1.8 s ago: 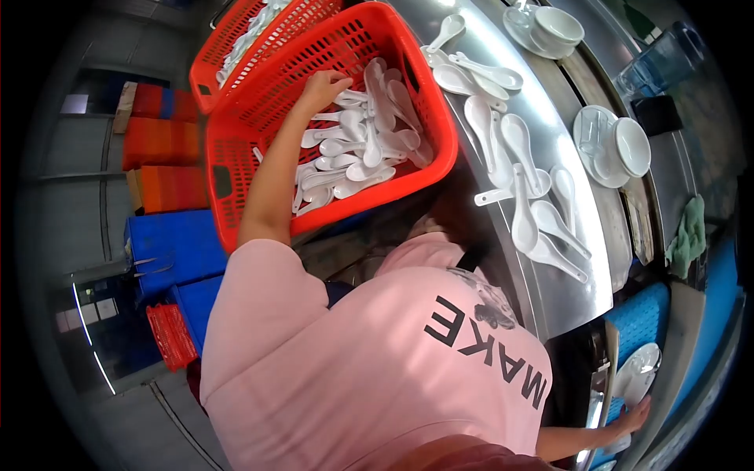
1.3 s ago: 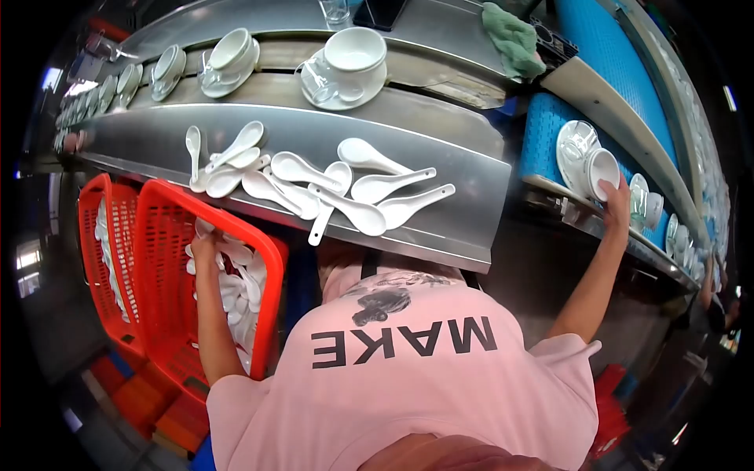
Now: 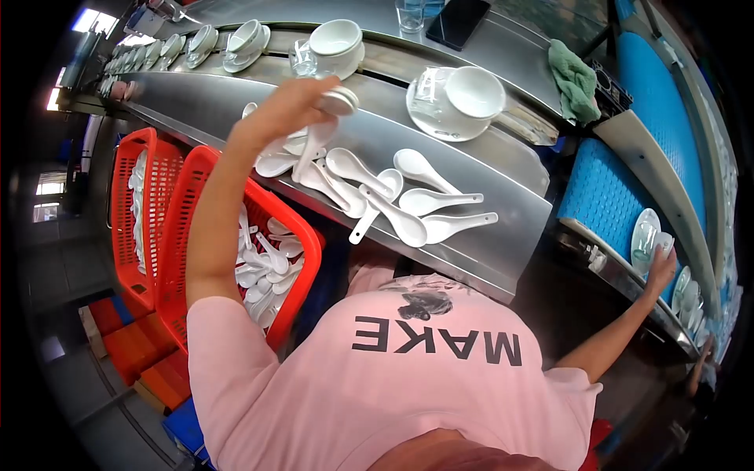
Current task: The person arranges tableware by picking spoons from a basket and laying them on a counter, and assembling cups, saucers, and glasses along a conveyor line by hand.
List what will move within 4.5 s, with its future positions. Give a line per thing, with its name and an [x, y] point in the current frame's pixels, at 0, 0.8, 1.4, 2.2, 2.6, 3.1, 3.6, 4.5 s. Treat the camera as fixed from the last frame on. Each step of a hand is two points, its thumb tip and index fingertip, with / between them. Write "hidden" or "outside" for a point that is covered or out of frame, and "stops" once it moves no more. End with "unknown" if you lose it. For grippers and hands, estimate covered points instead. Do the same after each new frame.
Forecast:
white cup and saucer set with green glass: [652, 244] [621, 209] [460, 107] [373, 70] stops
white cup and saucer set with green glass: hidden [686, 275] [686, 275] [686, 275] [671, 262] [654, 230] [494, 89] [227, 28]
bunch of white spoons: [324, 118] [342, 159] stops
white ceramic spoon: hidden [340, 120] [308, 87] hidden hidden hidden hidden hidden
left hand: [329, 118]/[338, 93] [340, 117]/[341, 107] [295, 82]/[291, 82] [334, 78]/[339, 70] [315, 74]/[310, 70] [306, 70]/[303, 70] [303, 95]/[299, 93] [288, 92]/[288, 93]
right hand: [661, 243]/[669, 242] [640, 225]/[643, 214] [495, 92]/[489, 81] [682, 282]/[684, 283] [670, 275]/[668, 271] [659, 256]/[663, 248] [530, 103]/[521, 82] [608, 116]/[607, 113]

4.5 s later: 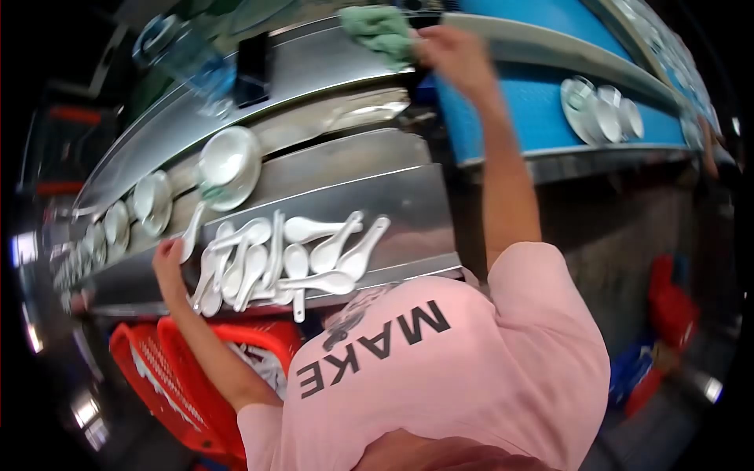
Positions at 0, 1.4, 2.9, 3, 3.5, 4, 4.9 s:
white cup and saucer set with green glass: [586, 112] [218, 173] [164, 199] [164, 199] [164, 199] [164, 199] hidden
white cup and saucer set with glass: hidden [576, 110] [249, 152] [245, 158] [186, 186] stops
white ceramic spoon: hidden hidden [205, 261] [196, 259] [193, 235] hidden hidden
left hand: [178, 241]/[179, 241] [165, 281]/[162, 277] [199, 266]/[195, 262] [188, 265]/[186, 262] [177, 241]/[174, 240] [196, 207]/[187, 203] [242, 371]/[233, 363]
right hand: [422, 43]/[423, 38] [260, 119]/[258, 110] [261, 131]/[256, 115] [256, 132]/[252, 123] [472, 181]/[459, 178] [443, 220]/[441, 217] [472, 200]/[460, 190]

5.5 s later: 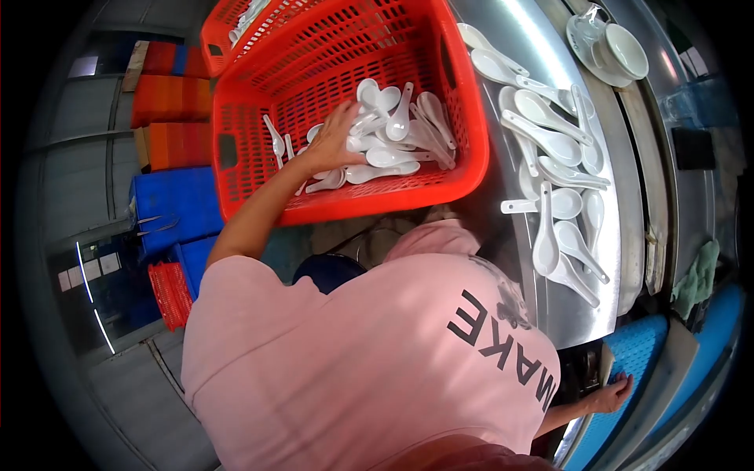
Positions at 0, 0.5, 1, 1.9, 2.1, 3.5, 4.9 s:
bunch of white spoons: hidden hidden hidden [413, 99] [412, 106] [510, 49] [498, 26]
left hand: [362, 158]/[359, 104] [412, 147]/[423, 95] [345, 160]/[356, 123] [411, 120]/[416, 90] [410, 131]/[415, 85] [502, 56]/[518, 43] [395, 139]/[392, 119]
right hand: [628, 381]/[632, 374] [627, 382]/[631, 376] [627, 380]/[632, 376] [617, 401]/[623, 397] stops

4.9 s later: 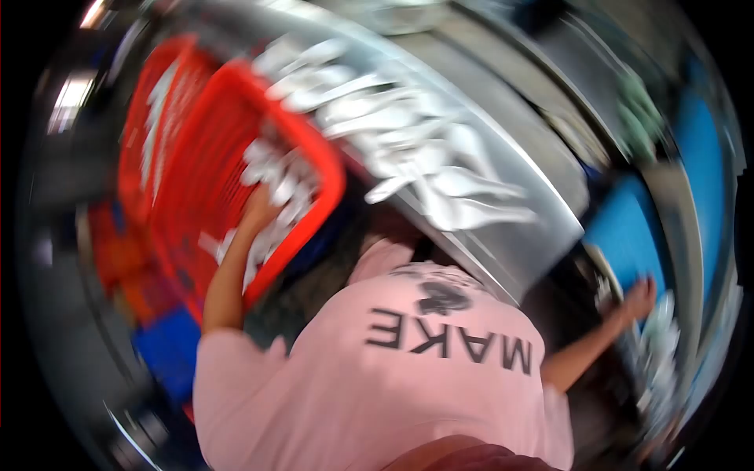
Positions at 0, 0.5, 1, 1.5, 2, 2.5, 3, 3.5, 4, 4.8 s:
white cup and saucer set with green glass: hidden [662, 325] [658, 313] [650, 276] [533, 74] [508, 58] stops
white cup and saucer set with glass: hidden [657, 345] [657, 345] [657, 345] [657, 345] [657, 345] [653, 300] [656, 312] [656, 312] [660, 307]
bunch of white spoons: hidden hidden hidden hidden hidden hidden [234, 130] [458, 115] [490, 116] [529, 111]
left hand: [288, 198]/[280, 184] [282, 160]/[283, 151] [286, 140]/[278, 141] [280, 139]/[279, 144] [278, 140]/[276, 143] [266, 141]/[265, 141] [233, 123]/[240, 120] [472, 106]/[471, 105] [502, 112]/[499, 102] [495, 111]/[492, 106]
right hand: [643, 281]/[648, 274] [667, 330]/[672, 333] [666, 328]/[667, 330] [653, 298]/[662, 290] [574, 89]/[575, 67] [645, 156]/[650, 147] [654, 275]/[674, 273] [654, 287]/[673, 288] [654, 288]/[672, 288] [652, 283]/[672, 281]

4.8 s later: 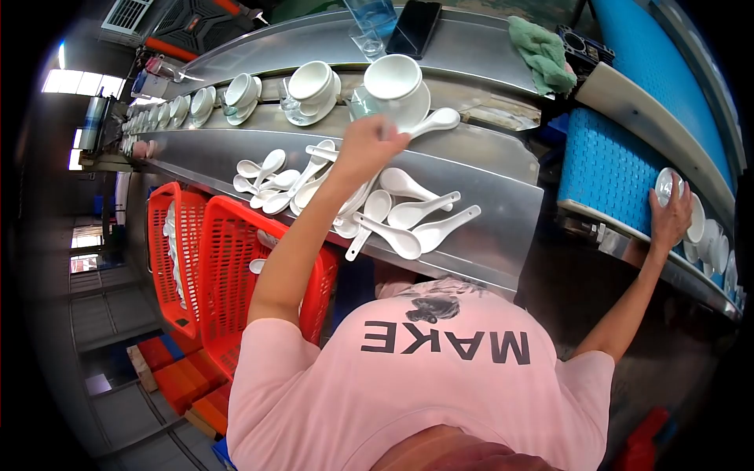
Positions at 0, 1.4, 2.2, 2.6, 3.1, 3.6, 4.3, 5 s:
white cup and saucer set with glass: [682, 208] [655, 207] [655, 207] [619, 162] [538, 138] [463, 109] stops
white cup and saucer set: hidden [684, 242] [684, 242] [684, 242] [684, 242] [684, 242] [579, 149] [463, 106]
white ceramic spoon: hidden hidden [331, 126] [338, 127] [343, 123] [342, 122] [362, 121] [356, 123]
left hand: [397, 143]/[393, 141] [336, 101]/[333, 98] [349, 120]/[347, 115] [353, 124]/[350, 126] [355, 122]/[351, 122] [358, 121]/[357, 120] [372, 127]/[370, 128] [353, 131]/[352, 115]
right hand: [659, 192]/[676, 173] [534, 244]/[532, 231] [587, 235]/[580, 225] [637, 156]/[640, 133] [578, 136]/[571, 111] [625, 124]/[630, 113] [622, 172]/[626, 161] [526, 102]/[528, 103]

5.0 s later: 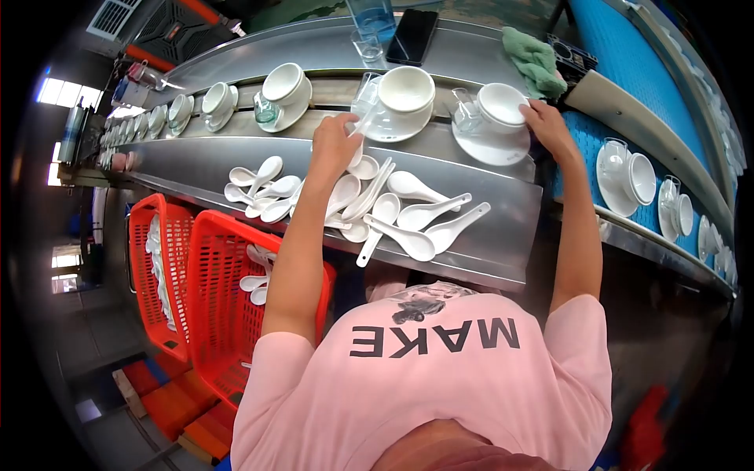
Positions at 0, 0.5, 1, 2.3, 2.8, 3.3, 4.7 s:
white cup and saucer set: [492, 121] [323, 78] stops
white cup and saucer set with glass: [624, 178] [607, 169] [545, 147] [459, 107] stops
white cup and saucer set with glass: [675, 210] [675, 210] [675, 210] [620, 176] [580, 158] [497, 132] [468, 116]
white cup and saucer set: hidden hidden [691, 214] [691, 214] [691, 214] [691, 214] [647, 193]
clear drinking glass: [463, 108] [439, 93] [416, 93] [302, 92] [302, 92] [302, 92] hidden
white ceramic spoon: hidden hidden hidden [353, 143] [310, 134] hidden hidden
left hand: [358, 136]/[355, 120] [378, 138]/[375, 128] [403, 99]/[392, 73] [344, 137]/[349, 129] [301, 133]/[294, 138] [321, 165]/[316, 160] [425, 106]/[423, 86]
right hand: [523, 108]/[523, 108] [624, 180]/[630, 165] [576, 154]/[576, 134] [646, 187]/[654, 170] [610, 173]/[613, 158] [533, 133]/[527, 115] [666, 204]/[666, 207]

